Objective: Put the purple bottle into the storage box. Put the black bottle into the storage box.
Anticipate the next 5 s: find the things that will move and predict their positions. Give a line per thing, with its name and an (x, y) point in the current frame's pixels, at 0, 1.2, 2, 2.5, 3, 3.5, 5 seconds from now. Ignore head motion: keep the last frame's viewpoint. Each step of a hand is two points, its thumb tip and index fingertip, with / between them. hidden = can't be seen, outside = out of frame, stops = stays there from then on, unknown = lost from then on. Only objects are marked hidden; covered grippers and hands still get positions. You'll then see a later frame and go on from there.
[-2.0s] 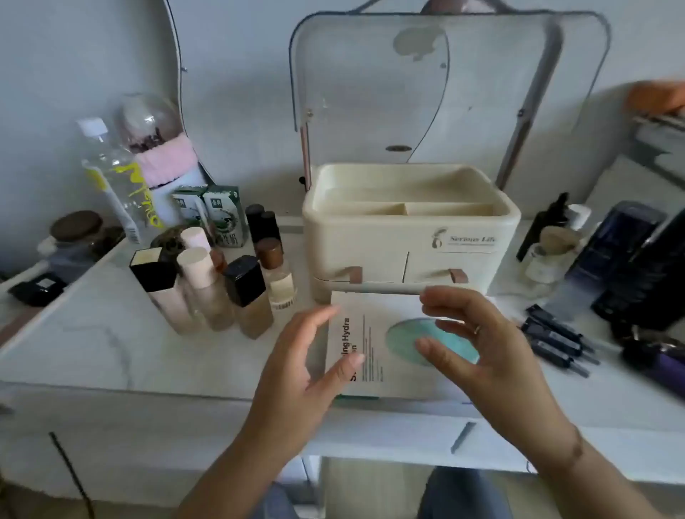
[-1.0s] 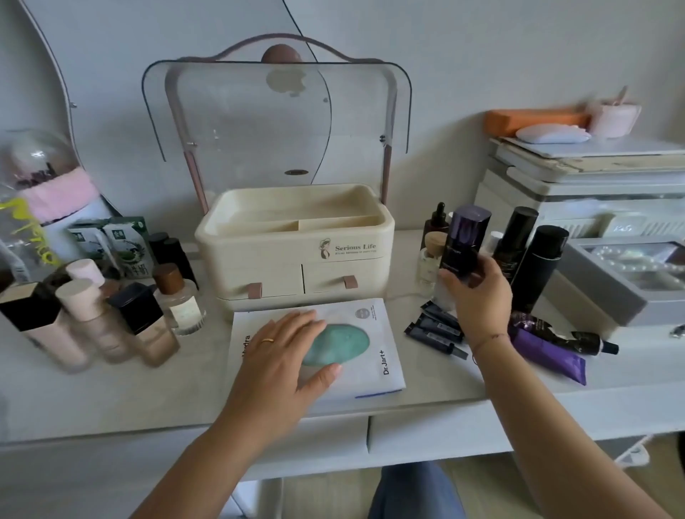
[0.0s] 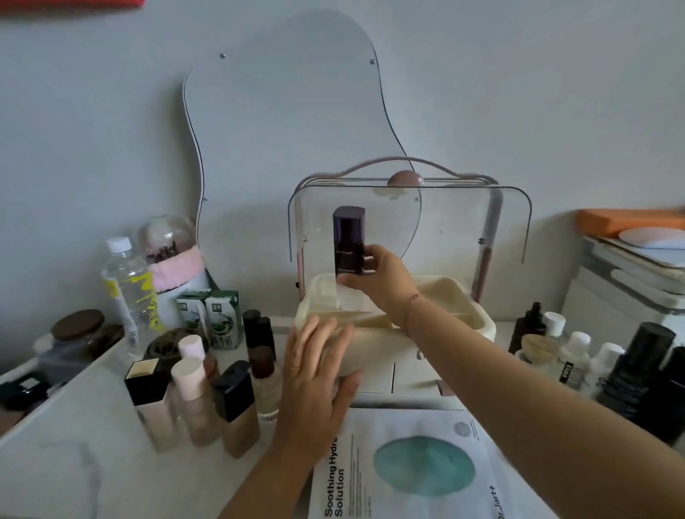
purple gradient bottle: (349, 255) (327, 254) stops
slim black bottle: (636, 377) (636, 377) (639, 372) (630, 369) (610, 369) (530, 284) (352, 254)
left hand: (355, 361)/(347, 320) (351, 356)/(343, 322) (351, 356)/(341, 321) (351, 356)/(342, 320) (350, 357)/(341, 321) (353, 358)/(342, 322) (347, 350)/(343, 321)
right hand: (337, 278)/(349, 255) (469, 304)/(480, 283) (607, 371)/(664, 365) (599, 368)/(659, 360) (587, 372)/(613, 369) (485, 317)/(515, 273) (657, 356)/outside

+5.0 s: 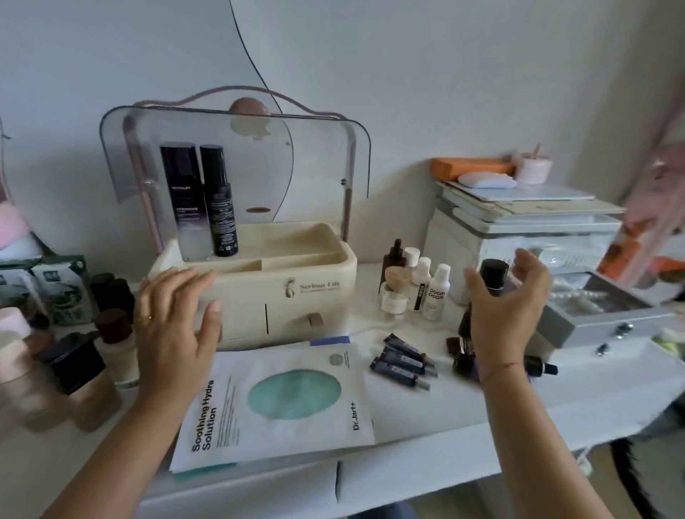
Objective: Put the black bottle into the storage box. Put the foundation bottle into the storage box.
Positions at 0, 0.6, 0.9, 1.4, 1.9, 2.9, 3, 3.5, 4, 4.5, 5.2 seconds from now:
wide black bottle: (487, 291) (496, 271) (376, 258) (253, 199) (251, 211) (222, 207) stops
foundation bottle with black and gold cap: outside outside outside outside outside outside outside outside (44, 353) (281, 194) (272, 212)
left hand: (211, 297)/(207, 269) (211, 297)/(206, 270) (213, 297)/(207, 271) (212, 299)/(210, 273) (211, 299)/(210, 272) (212, 316)/(203, 276) (168, 333)/(154, 296) outside (74, 386)/(54, 340) (241, 279)/(236, 260) (229, 283)/(237, 265)
right hand: (466, 266)/(511, 252) (475, 260)/(506, 246) (355, 250)/(402, 177) (230, 191)/(250, 173) (243, 230)/(255, 210) (259, 379)/(258, 366) (258, 377)/(256, 363) (259, 382)/(253, 363) (169, 407)/(169, 344) (267, 231)/(272, 217) (287, 236)/(287, 224)

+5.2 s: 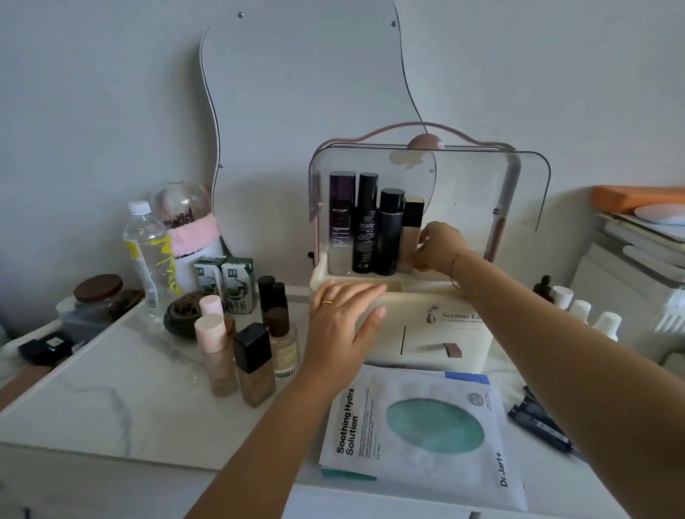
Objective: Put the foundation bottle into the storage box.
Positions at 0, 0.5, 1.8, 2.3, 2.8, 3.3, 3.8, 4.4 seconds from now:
round foundation bottle with pale pink cap: (216, 354) (216, 354) (381, 278) (436, 237) (430, 240) (433, 235) stops
square foundation bottle with black cap: (255, 364) (255, 364) (255, 364) (255, 364) (255, 364) (254, 360) (323, 327) (448, 234)
left hand: (382, 301)/(385, 284) (314, 329)/(305, 308) (399, 300)/(379, 267) (407, 301)/(399, 285) (399, 304)/(399, 284) (268, 365)/(231, 344) (339, 342)/(330, 312) (420, 305)/(411, 282)
right hand: (421, 260)/(421, 248) (396, 319)/(408, 294) (382, 334)/(384, 280) (430, 257)/(434, 253) (439, 252)/(435, 253) (380, 357)/(380, 324) (374, 370)/(370, 319) (453, 249)/(458, 242)

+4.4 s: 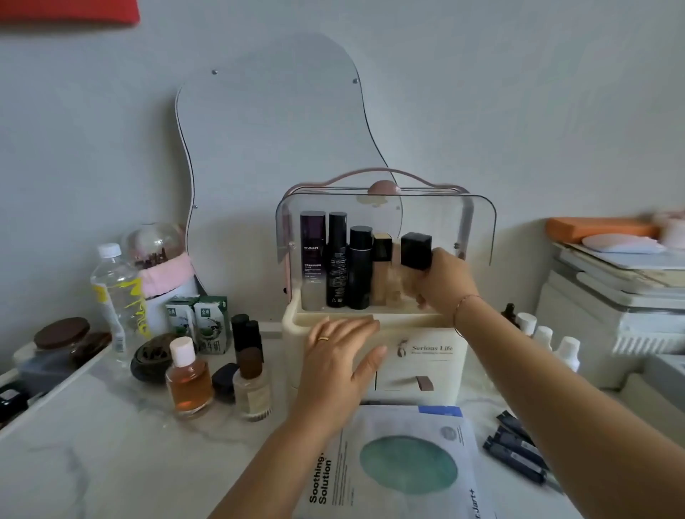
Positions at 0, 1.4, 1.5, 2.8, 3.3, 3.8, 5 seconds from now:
amber bottle with pink cap: (188, 379) (188, 379) (188, 379) (187, 378) (175, 345) (340, 281) (313, 275)
left hand: (387, 341)/(380, 317) (381, 343)/(382, 316) (381, 343)/(382, 316) (210, 388)/(190, 366) (209, 361)/(176, 332) (359, 303)/(330, 263) (318, 336)/(321, 317)
right hand: (420, 282)/(425, 275) (419, 296)/(407, 294) (420, 295)/(406, 293) (358, 439)/(346, 416) (343, 434)/(334, 392) (326, 304)/(330, 270) (293, 269)/(322, 268)

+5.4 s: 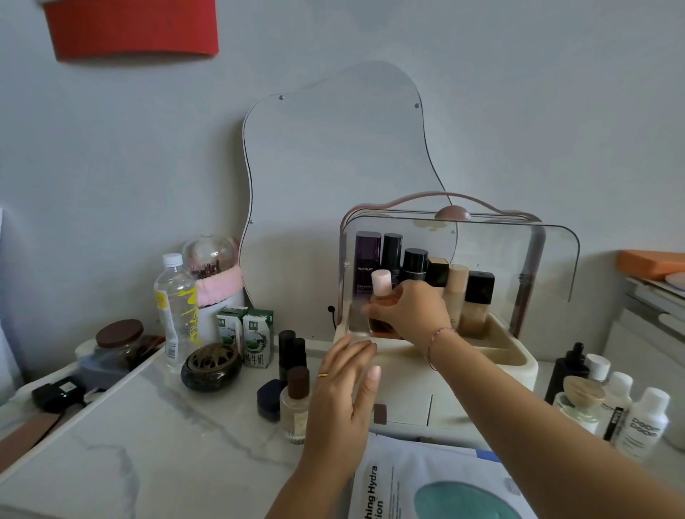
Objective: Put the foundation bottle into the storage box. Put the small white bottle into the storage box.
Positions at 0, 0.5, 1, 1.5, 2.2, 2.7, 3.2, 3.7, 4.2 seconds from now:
clear perfume bottle with brown cap: (296, 405) (296, 405) (296, 405) (298, 403) (439, 338) (424, 306) (424, 311) stops
left hand: (374, 364)/(376, 340) (373, 364)/(375, 342) (368, 367)/(367, 345) (316, 409)/(296, 383) (467, 353)/(429, 296) (407, 363)/(405, 341) (403, 361)/(406, 341) stops
right hand: (367, 304)/(389, 304) (377, 321)/(396, 324) (382, 318)/(404, 304) (498, 459)/(502, 428) (421, 373)/(423, 324) (408, 324)/(422, 310) (432, 328)/(447, 302) (568, 412)/(592, 394) (559, 406)/(581, 392)

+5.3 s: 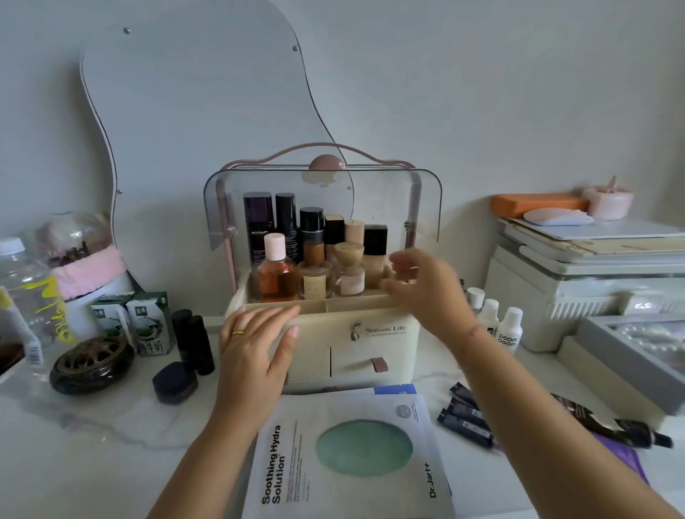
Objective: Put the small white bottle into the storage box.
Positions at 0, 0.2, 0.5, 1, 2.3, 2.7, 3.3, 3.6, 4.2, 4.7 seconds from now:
small white bottle with black lettering: (508, 331) (508, 331) (508, 339) (501, 339) (397, 275) (402, 269) (390, 258) (379, 264) stops
small white bottle with black stripe: (487, 317) (487, 317) (487, 317) (485, 330) (384, 217) (387, 232) (388, 242) (388, 248) (388, 257) (388, 257)
left hand: (294, 322)/(300, 305) (292, 323)/(299, 305) (292, 323)/(298, 306) (292, 323)/(298, 306) (391, 233)/(372, 209) (393, 236)/(382, 221) (374, 231)/(387, 225) (382, 228)/(386, 225) (324, 315)/(327, 303) (305, 344)/(308, 311)
right hand: (382, 279)/(388, 255) (485, 300)/(511, 280) (480, 314)/(493, 308) (473, 317)/(481, 314) (394, 254)/(393, 276) (398, 251)/(400, 264) (389, 233)/(387, 237) (380, 240)/(379, 256) (456, 286)/(471, 276) (439, 306)/(468, 281)

